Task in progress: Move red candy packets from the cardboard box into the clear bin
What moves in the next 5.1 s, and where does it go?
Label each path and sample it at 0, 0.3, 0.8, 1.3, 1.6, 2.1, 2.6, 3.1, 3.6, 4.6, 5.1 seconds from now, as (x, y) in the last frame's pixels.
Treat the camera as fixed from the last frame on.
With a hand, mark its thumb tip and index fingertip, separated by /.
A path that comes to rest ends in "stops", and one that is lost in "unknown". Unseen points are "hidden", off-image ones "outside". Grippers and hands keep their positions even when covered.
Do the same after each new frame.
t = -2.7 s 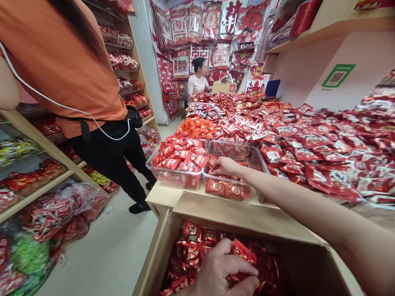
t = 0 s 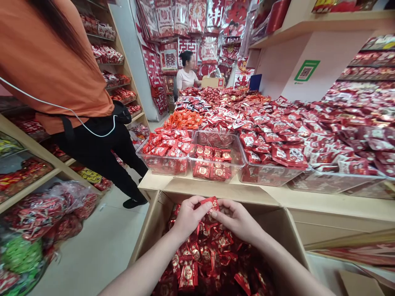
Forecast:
red and gold candy packet: (210, 204) (209, 201) (208, 204) (206, 205) (224, 143) (214, 150) hidden hidden hidden hidden hidden
red and gold candy packet: hidden (198, 220) (198, 223) (194, 217) (195, 225) (198, 227) (190, 216) (203, 213) (212, 217) (218, 153) (217, 152)
left hand: (211, 204)/(213, 205) (206, 195)/(210, 205) (205, 196)/(208, 206) (203, 193)/(206, 205) (205, 198)/(212, 207) (209, 202)/(213, 211) (190, 188)/(200, 198) (200, 194)/(203, 197) (211, 204)/(211, 197) (209, 208)/(213, 207) (216, 219)/(221, 220)
right hand: (214, 214)/(211, 211) (214, 208)/(209, 208) (215, 209)/(215, 204) (218, 216)/(209, 208) (226, 150)/(226, 151) (217, 150)/(216, 153) (219, 149)/(219, 152) (207, 224)/(209, 228) (219, 218)/(221, 226) (217, 155)/(218, 157) (217, 149)/(218, 149)

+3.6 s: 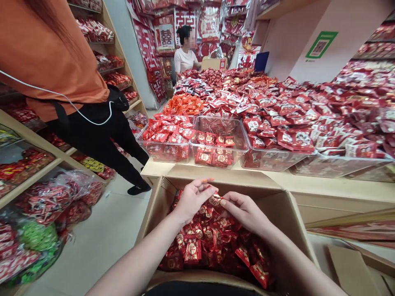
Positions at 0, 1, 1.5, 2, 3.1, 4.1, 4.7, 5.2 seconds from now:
red and gold candy packet: (214, 200) (219, 139) (218, 138) hidden hidden hidden hidden hidden
red and gold candy packet: hidden hidden hidden hidden (222, 199) (227, 190) (227, 158) (227, 143)
left hand: (214, 188)/(214, 181) (212, 191)/(215, 191) (218, 202)/(223, 203) (207, 249)/(210, 227) (222, 198)/(224, 200) (221, 197)/(221, 191) (223, 205)/(227, 205) (225, 212)/(230, 213)
right hand: (222, 200)/(223, 208) (218, 141)/(219, 143) (219, 134)/(220, 135) (217, 262)/(211, 227) (224, 201)/(225, 195) (236, 185)/(233, 185) unknown

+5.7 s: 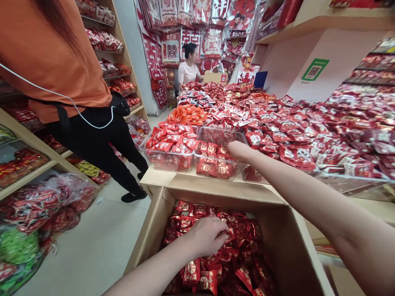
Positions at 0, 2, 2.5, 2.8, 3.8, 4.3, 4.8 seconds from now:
red and gold candy packet: hidden hidden hidden (213, 232) (216, 202) (215, 214) (222, 223)
left hand: (226, 237)/(230, 236) (217, 262)/(217, 247) (211, 271)/(215, 250) (219, 247)/(217, 235) (218, 205)/(213, 197) (227, 211)/(229, 210) (224, 208)/(231, 212)
right hand: (230, 153)/(229, 154) (220, 160)/(223, 159) (229, 222)/(225, 224) unknown

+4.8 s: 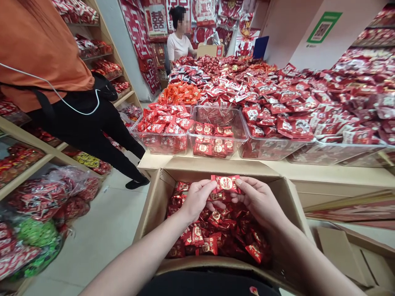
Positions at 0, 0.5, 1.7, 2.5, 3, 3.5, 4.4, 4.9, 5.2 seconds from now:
red and gold candy packet: (216, 196) (218, 196) (208, 168) (212, 183) (217, 190) (201, 170) (213, 185) (214, 125) (210, 128)
red and gold candy packet: (226, 183) (226, 182) (216, 184) (201, 127) (196, 129) hidden hidden hidden hidden
left hand: (217, 183)/(225, 186) (220, 184)/(227, 186) (208, 176)/(207, 170) (217, 183)/(215, 177) (219, 190)/(219, 182) (202, 170)/(203, 167) (213, 178)/(211, 176) (211, 181)/(212, 178) (214, 189)/(218, 188)
right hand: (237, 182)/(233, 182) (235, 184)/(232, 182) (230, 195)/(222, 192) (198, 117)/(199, 120) (195, 128)/(198, 125) (198, 112)/(200, 116) (219, 184)/(215, 178) (208, 121)/(212, 121) (207, 128)/(210, 128)

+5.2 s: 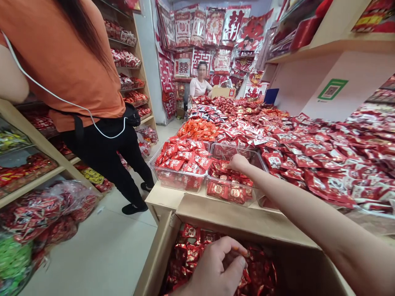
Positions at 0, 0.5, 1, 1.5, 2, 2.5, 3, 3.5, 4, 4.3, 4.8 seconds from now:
red and gold candy packet: hidden hidden hidden hidden hidden hidden (240, 262) (261, 257) (258, 247) (246, 242) (254, 251)
red and gold candy packet: hidden hidden hidden hidden hidden hidden (228, 258) (245, 276) (245, 278) (245, 272) (248, 285)
left hand: (244, 260)/(247, 257) (244, 268)/(253, 262) (246, 278)/(256, 272) (250, 287)/(257, 279) (248, 289)/(253, 279) outside/(225, 270) (227, 263)/(225, 266) (248, 253)/(248, 245) (246, 244)/(248, 249) (248, 245)/(250, 244) (252, 251)/(254, 257)
right hand: (227, 166)/(230, 167) (220, 170)/(220, 167) (215, 164)/(215, 162) (221, 165)/(223, 163) (225, 165)/(224, 165) outside/(229, 278) (242, 273)/(239, 269) (268, 257)/(265, 252) (271, 255)/(265, 250) (269, 270)/(256, 259) (265, 259)/(260, 252)

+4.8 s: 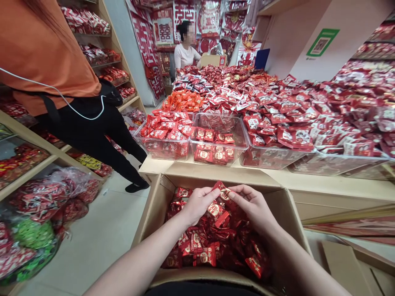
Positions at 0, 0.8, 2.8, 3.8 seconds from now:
red and gold candy packet: (223, 192) (224, 192) (220, 134) hidden
red and gold candy packet: (217, 213) (214, 215) (213, 214) (206, 183)
left hand: (221, 191)/(225, 197) (219, 191)/(224, 187) (219, 196)/(221, 196) (207, 182)/(200, 170)
right hand: (231, 195)/(229, 193) (229, 191)/(228, 190) (217, 134)/(218, 135) (216, 170)/(216, 166)

